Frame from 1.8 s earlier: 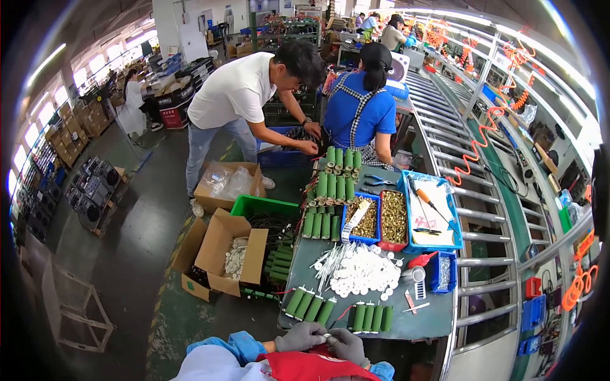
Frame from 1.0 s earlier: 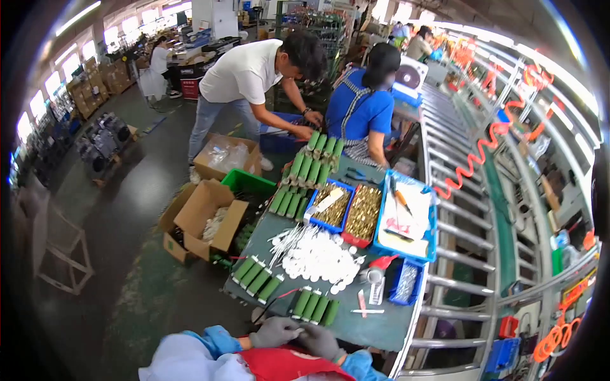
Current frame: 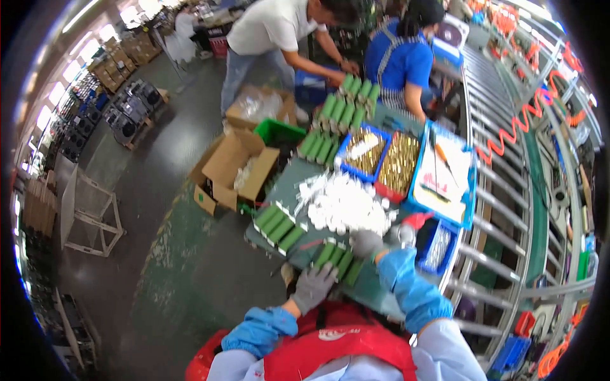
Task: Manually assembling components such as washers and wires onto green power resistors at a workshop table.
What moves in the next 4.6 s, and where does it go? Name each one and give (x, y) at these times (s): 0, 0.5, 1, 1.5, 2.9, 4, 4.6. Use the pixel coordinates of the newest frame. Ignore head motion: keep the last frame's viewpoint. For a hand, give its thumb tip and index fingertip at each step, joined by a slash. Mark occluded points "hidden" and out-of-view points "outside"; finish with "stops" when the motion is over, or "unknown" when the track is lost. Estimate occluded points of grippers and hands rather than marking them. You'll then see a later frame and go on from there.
white ceramic washer: (361, 242) (356, 243) (356, 242) (355, 241) hidden (351, 251) (353, 246)
right hand: (351, 242)/(353, 241) (357, 243)/(361, 241) (355, 242)/(355, 239) (354, 240)/(355, 237) (359, 246)/(360, 245) (350, 255)/(352, 250) (371, 249)/(368, 242)

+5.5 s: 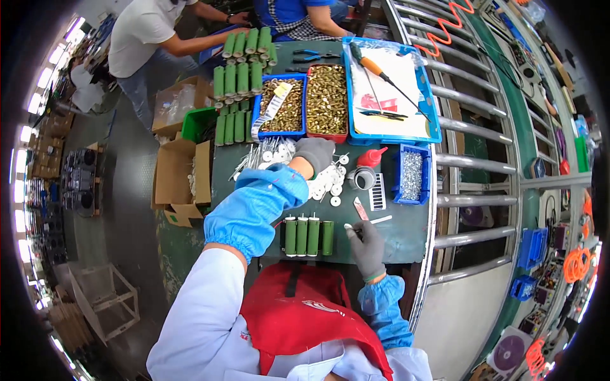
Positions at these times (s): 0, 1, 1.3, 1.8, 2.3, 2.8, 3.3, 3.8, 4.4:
white ceramic washer: (348, 227) (366, 240) (368, 244) (354, 209) (303, 212) (363, 233) hidden hidden hidden
left hand: (326, 151)/(327, 150) (330, 147)/(331, 143) (328, 147)/(331, 144) (327, 179)/(326, 181) (295, 217)/(300, 213) (243, 180)/(240, 174) (241, 176)/(238, 172) (246, 183)/(242, 177) (242, 183)/(240, 177)
right hand: (349, 229)/(354, 228) (367, 242)/(372, 242) (370, 247)/(374, 246) (359, 213)/(354, 207) (307, 216)/(302, 211) (363, 234)/(363, 230) (383, 247)/(390, 248) (370, 231)/(376, 231) (372, 227)/(378, 226)

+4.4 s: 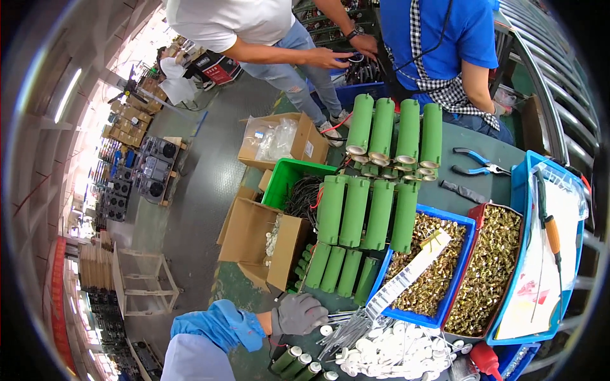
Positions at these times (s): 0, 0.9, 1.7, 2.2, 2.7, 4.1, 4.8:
left hand: (325, 319)/(325, 313) (327, 314)/(325, 308) (324, 305)/(323, 299) (334, 298)/(333, 290) (338, 291)/(336, 284) outside outside
right hand: outside outside/(444, 380) outside unknown

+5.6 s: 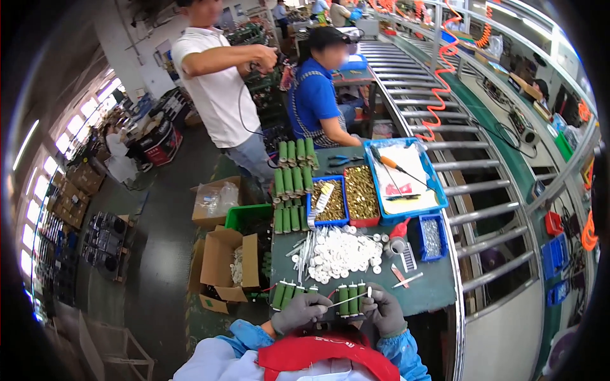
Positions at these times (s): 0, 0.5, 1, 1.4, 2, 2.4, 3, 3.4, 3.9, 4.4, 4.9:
white ceramic washer: (369, 292) (369, 290) (371, 290) (371, 293) (375, 276) (473, 211) (362, 250) (375, 261) (358, 293) (364, 317) (393, 305)
long metal bolt: (345, 301) (345, 299) (348, 298) (348, 303) (361, 290) (350, 287) (351, 291) (351, 294) (342, 314) (371, 299) (392, 286)
left hand: (324, 309)/(330, 305) (322, 309)/(329, 304) (327, 307)/(332, 303) (329, 313)/(335, 309) (344, 306)/(348, 304) (341, 291)/(345, 289) (346, 285)/(344, 283) (341, 308)/(346, 296) (325, 334)/(327, 317) (362, 320)/(361, 305) (396, 309)/(392, 302)
right hand: (375, 291)/(367, 285) (374, 290)/(367, 284) (379, 290)/(371, 284) (375, 294)/(366, 290) (381, 273)/(372, 270) (468, 213)/(465, 204) (365, 257)/(358, 251) (378, 260)/(376, 262) (366, 292)/(351, 290) (373, 305)/(364, 306) (391, 290)/(390, 299)

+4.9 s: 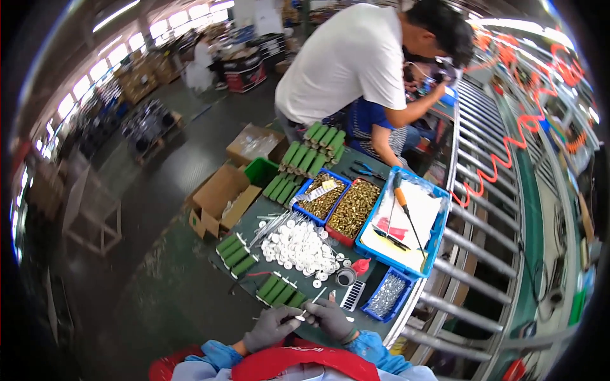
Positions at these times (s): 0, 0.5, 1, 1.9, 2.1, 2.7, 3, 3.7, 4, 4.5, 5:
white ceramic washer: (300, 318) (282, 345) hidden hidden hidden hidden hidden hidden hidden hidden hidden
long metal bolt: (314, 302) (282, 328) (284, 325) hidden hidden (306, 286) (305, 286) hidden hidden hidden hidden
left hand: (298, 323)/(301, 315) (280, 349)/(281, 342) (272, 347)/(278, 342) (289, 315)/(291, 306) (287, 316)/(288, 307) (287, 316)/(294, 304) (285, 320)/(292, 307) (306, 291)/(307, 282) (305, 279)/(305, 272) (305, 272)/(306, 266) (309, 273)/(310, 268)
right hand: (310, 305)/(304, 312) (281, 329)/(279, 336) (291, 328)/(288, 330) (300, 292)/(311, 299) (298, 292)/(309, 297) (300, 293)/(309, 296) (302, 292)/(311, 292) (327, 244)/(327, 237) (337, 241)/(336, 239) (341, 243)/(343, 243) (331, 238)/(338, 240)

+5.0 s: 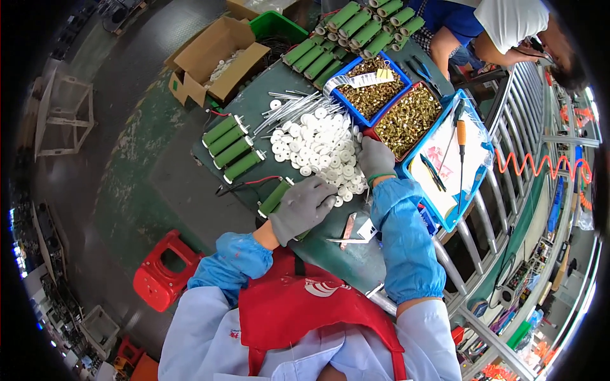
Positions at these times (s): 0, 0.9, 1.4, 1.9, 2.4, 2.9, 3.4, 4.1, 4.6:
white ceramic washer: hidden hidden (360, 140) (362, 139) (336, 225) (314, 253) (329, 200) (323, 196) hidden
left hand: (333, 200)/(335, 192) (330, 201)/(331, 192) (322, 205)/(322, 198) (300, 204)/(302, 194) (329, 230)/(334, 222) (310, 250)/(315, 255) (292, 237)/(304, 228) stops
right hand: (359, 144)/(364, 148) (362, 151)/(364, 144) (362, 157)/(362, 150) (365, 157)/(367, 149) (344, 235)/(339, 220) (319, 257)/(321, 248) (331, 199)/(331, 196) (325, 198)/(326, 192) (324, 204)/(326, 200)

